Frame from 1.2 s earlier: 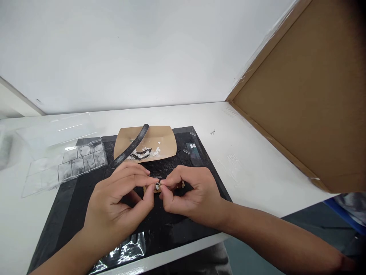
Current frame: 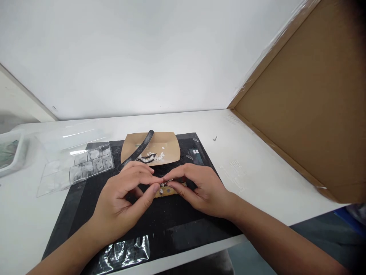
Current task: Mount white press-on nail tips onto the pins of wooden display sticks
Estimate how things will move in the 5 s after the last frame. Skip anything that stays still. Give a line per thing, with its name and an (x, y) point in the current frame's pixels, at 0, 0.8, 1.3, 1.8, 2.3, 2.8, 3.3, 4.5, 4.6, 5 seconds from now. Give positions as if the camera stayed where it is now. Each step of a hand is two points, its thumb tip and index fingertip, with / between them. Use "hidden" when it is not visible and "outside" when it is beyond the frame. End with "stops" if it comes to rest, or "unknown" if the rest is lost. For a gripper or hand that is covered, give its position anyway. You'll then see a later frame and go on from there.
white press-on nail tip with dark pattern: (164, 183) (172, 180) (162, 192) (164, 191) (166, 190) (171, 190) stops
left hand: (156, 185)/(164, 184) (158, 196)/(166, 172) (158, 197)/(164, 177) (158, 193)/(162, 179) (158, 192)/(163, 181) (158, 191)/(162, 181) (158, 191)/(162, 182) (158, 193)/(160, 185) stops
right hand: (170, 185)/(164, 181) (173, 183)/(170, 181) (167, 194)/(168, 193) (170, 191)/(170, 191) (172, 191)/(171, 192) (172, 192)/(172, 192) (171, 190)/(170, 191) (172, 190)/(170, 190) stops

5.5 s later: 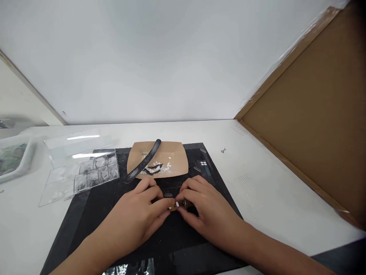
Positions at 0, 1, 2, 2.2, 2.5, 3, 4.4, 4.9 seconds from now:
left hand: (168, 209)/(173, 206) (167, 202)/(173, 202) (168, 204)/(171, 197) (170, 208)/(175, 204) (169, 208)/(174, 209) (169, 207)/(175, 211) stops
right hand: (181, 203)/(177, 205) (180, 206)/(177, 204) (179, 206)/(178, 207) (179, 209)/(179, 209) (179, 210)/(177, 208) (175, 212)/(180, 213) (180, 213)/(184, 215) (183, 215)/(185, 215)

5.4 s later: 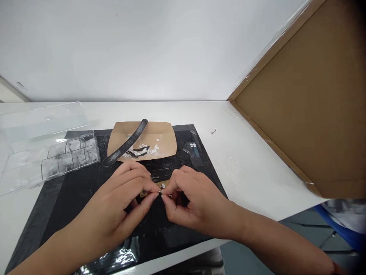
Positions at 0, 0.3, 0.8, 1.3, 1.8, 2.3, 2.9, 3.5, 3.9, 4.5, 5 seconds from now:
left hand: (151, 195)/(157, 196) (151, 195)/(158, 196) (151, 197)/(158, 200) (151, 196)/(158, 201) (151, 196)/(160, 198) (151, 195)/(160, 198) (154, 195)/(161, 200) (149, 195)/(159, 194) (154, 195)/(158, 197) (153, 193)/(157, 194) (150, 193)/(157, 189)
right hand: (167, 194)/(169, 199) (166, 194)/(168, 198) (166, 197)/(168, 200) (165, 198)/(166, 199) (167, 196)/(167, 200) (167, 194)/(173, 203) (165, 196)/(176, 203) (163, 195)/(164, 198) (162, 190)/(160, 188) (161, 188)/(156, 186) (161, 191)/(157, 191)

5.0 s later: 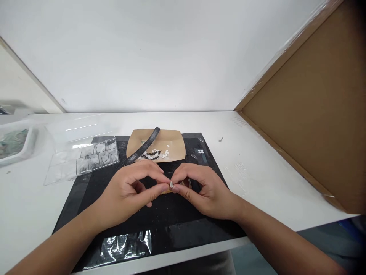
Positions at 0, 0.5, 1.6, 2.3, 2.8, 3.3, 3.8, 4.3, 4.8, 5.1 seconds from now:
white press-on nail tip with dark pattern: (171, 184) (173, 189) (175, 195) (176, 188) (173, 191) (173, 191) (173, 192) (174, 197) (173, 190) (172, 190)
left hand: (165, 187)/(170, 184) (164, 188)/(175, 185) (166, 195)/(177, 195) (165, 192)/(179, 188) (167, 192)/(173, 191) (166, 193)/(172, 193) (162, 190)/(172, 194) (164, 196)/(175, 197) (165, 191)/(171, 186) (165, 192)/(172, 189)
right hand: (173, 187)/(170, 187) (173, 191)/(173, 194) (178, 204)/(182, 201) (180, 192)/(180, 195) (176, 191)/(172, 190) (177, 189)/(172, 186) (175, 192)/(173, 193) (176, 198)/(178, 199) (174, 190)/(179, 198) (174, 198)/(178, 195)

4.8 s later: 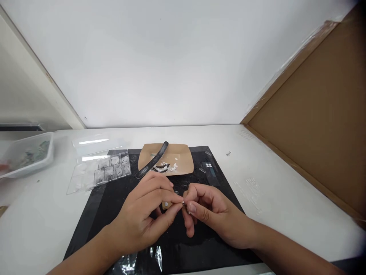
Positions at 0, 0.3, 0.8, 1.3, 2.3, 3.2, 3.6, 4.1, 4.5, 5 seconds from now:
white press-on nail tip with dark pattern: (184, 204) (183, 204) (186, 206) (184, 217) (181, 201) (182, 204) (182, 206) (179, 199) (179, 197) (177, 199)
left hand: (176, 204)/(182, 199) (177, 205)/(183, 202) (177, 209)/(181, 216) (178, 216)/(183, 225) (175, 204)/(181, 200) (174, 208)/(176, 221) (175, 209)/(178, 219) (174, 202)/(182, 200) (174, 199)/(179, 200) (171, 200)/(175, 202)
right hand: (186, 203)/(190, 212) (185, 211)/(189, 209) (185, 206)/(190, 213) (182, 216)/(188, 221) (184, 212)/(192, 211) (183, 203)/(186, 211) (182, 205)/(186, 213) (182, 202)/(185, 204) (181, 201)/(184, 203) (179, 204)/(181, 205)

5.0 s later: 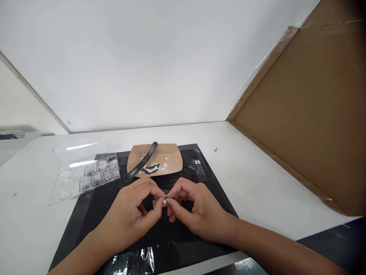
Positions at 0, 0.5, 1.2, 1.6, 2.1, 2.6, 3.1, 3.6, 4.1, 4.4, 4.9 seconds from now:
left hand: (159, 200)/(164, 202) (160, 200)/(164, 202) (160, 199)/(164, 201) (159, 200)/(164, 204) (161, 200)/(165, 202) (161, 200)/(166, 202) (160, 202)/(168, 205) (162, 201)/(166, 203) (162, 199)/(163, 205) (161, 197)/(161, 203) (158, 191)/(157, 191)

